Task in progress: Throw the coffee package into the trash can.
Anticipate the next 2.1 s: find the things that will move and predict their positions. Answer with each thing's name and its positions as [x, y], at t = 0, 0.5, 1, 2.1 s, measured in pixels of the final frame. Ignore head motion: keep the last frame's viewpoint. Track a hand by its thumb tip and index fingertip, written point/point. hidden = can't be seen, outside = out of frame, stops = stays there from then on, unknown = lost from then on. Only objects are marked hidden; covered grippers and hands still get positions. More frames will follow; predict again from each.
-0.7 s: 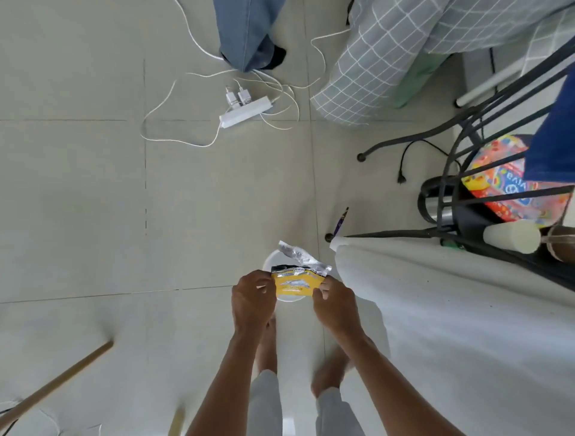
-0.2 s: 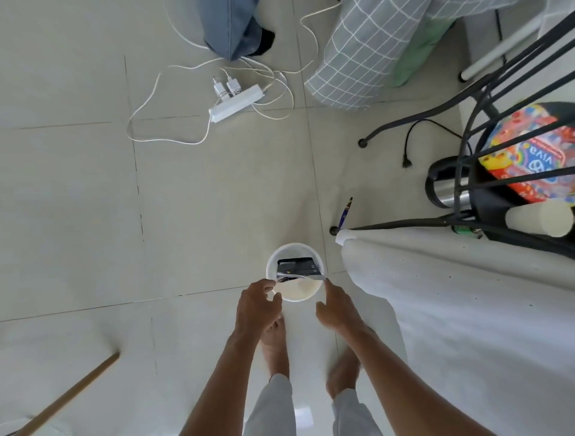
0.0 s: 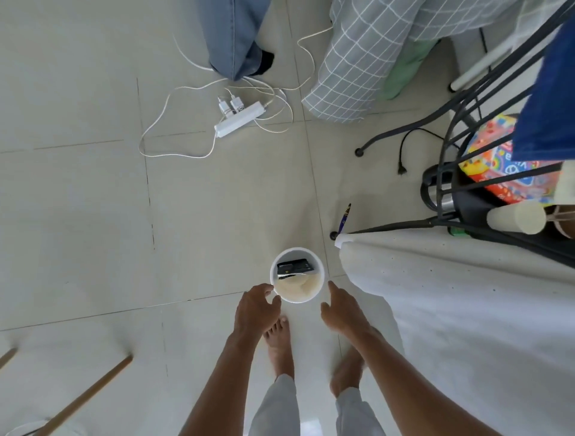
left hand: [276, 297]/[272, 286] [314, 407]/[288, 327] unknown
right hand: [325, 302]/[332, 280] [383, 415]/[417, 344] unknown

